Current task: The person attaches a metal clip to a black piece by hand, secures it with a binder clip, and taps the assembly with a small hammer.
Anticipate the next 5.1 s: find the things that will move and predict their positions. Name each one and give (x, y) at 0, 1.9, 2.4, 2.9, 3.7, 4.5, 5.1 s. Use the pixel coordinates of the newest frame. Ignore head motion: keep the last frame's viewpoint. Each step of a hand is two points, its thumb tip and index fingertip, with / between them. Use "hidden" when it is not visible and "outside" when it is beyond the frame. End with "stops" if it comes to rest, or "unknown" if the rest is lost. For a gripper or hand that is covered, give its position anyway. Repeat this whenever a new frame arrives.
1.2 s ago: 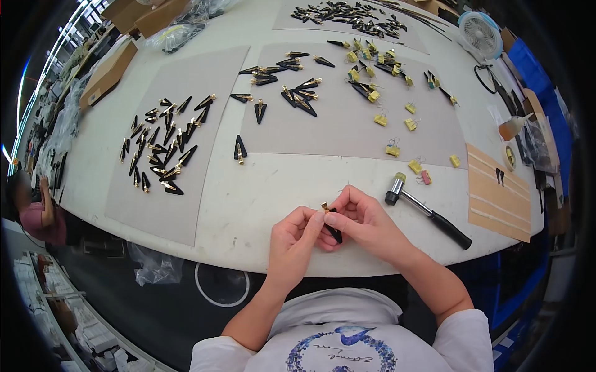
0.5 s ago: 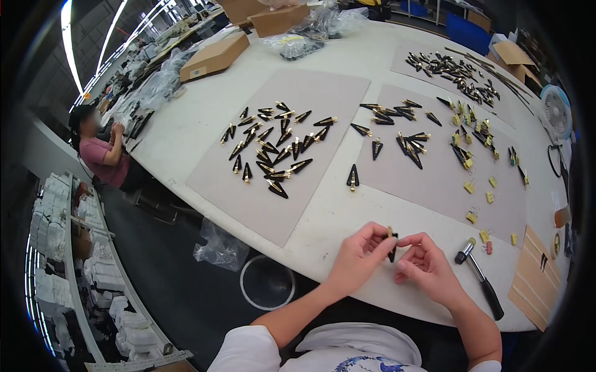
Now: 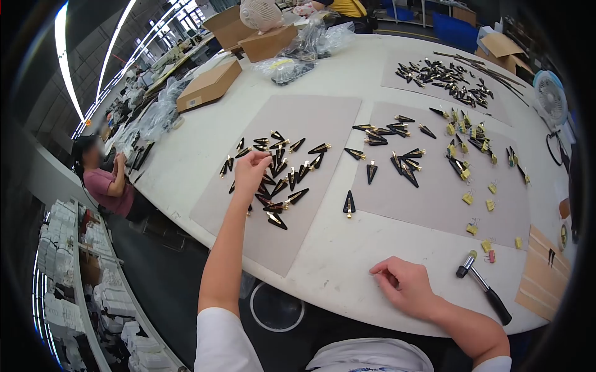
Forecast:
black hair clip with yellow binder clip: (492, 156) hidden hidden hidden (415, 281) (399, 274) (412, 268)
black triangular fabric piece: (549, 256) (549, 256) (549, 256) (549, 256) (549, 256) (515, 268) (456, 280)

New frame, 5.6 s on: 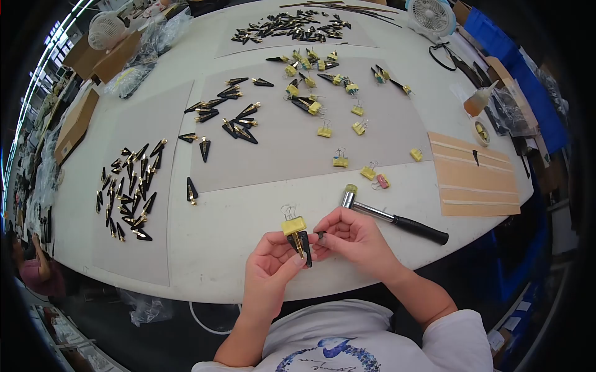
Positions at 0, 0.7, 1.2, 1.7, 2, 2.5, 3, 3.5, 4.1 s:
black triangular fabric piece: (320, 235) (308, 232) (311, 225) (308, 230) (308, 241) hidden hidden hidden hidden
left hand: (301, 254)/(294, 235) (299, 254)/(290, 234) (291, 245)/(290, 237) stops
right hand: (323, 238)/(320, 232) (310, 243)/(310, 227) (316, 234)/(315, 223) (315, 243)/(312, 239) (312, 243)/(313, 245) (314, 239)/(307, 239) (308, 239)/(308, 241) (313, 241)/(311, 241) (315, 239)/(315, 241)

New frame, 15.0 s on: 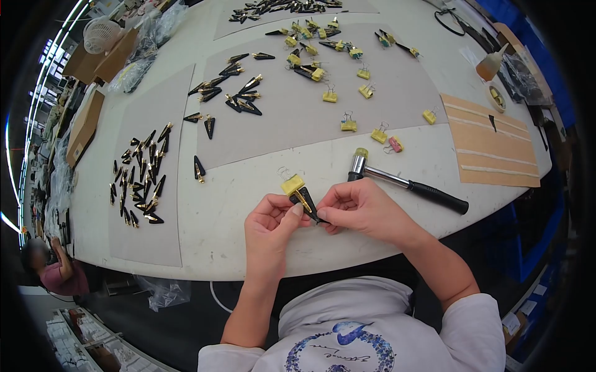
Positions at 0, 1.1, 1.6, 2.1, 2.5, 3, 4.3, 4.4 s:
black hair clip with yellow binder clip: (299, 194) (295, 196) (306, 196) (302, 195) (303, 187) (311, 190) stops
black triangular fabric piece: (322, 220) (333, 204) (326, 204) (324, 199) (324, 201) (316, 201) stops
left hand: (299, 206)/(296, 204) (295, 209)/(292, 200) (302, 209)/(300, 195) (299, 207)/(296, 200) (300, 201)/(301, 192) (307, 205)/(303, 194) (303, 200)/(303, 186) (301, 201)/(303, 186)
right hand: (322, 213)/(318, 216) (337, 196)/(332, 187) (332, 200)/(329, 195) (330, 201)/(328, 193) (331, 203)/(328, 193) (326, 200)/(322, 194) (321, 194)/(320, 190) (321, 192)/(320, 190)

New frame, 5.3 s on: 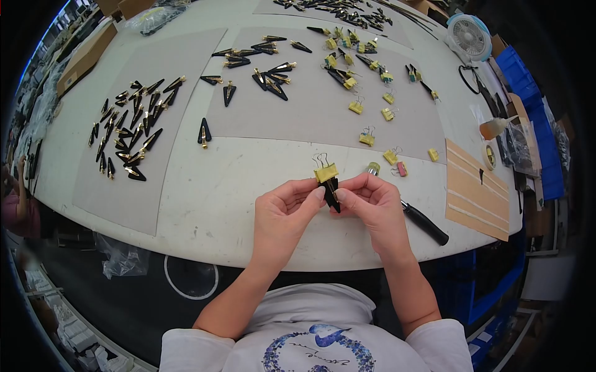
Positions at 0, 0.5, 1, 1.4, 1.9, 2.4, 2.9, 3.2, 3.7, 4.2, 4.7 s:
left hand: (320, 192)/(320, 179) (319, 190)/(321, 181) (319, 191)/(322, 181) (325, 199)/(325, 179) (331, 201)/(331, 179) (324, 200)/(324, 185) (323, 205)/(322, 191) stops

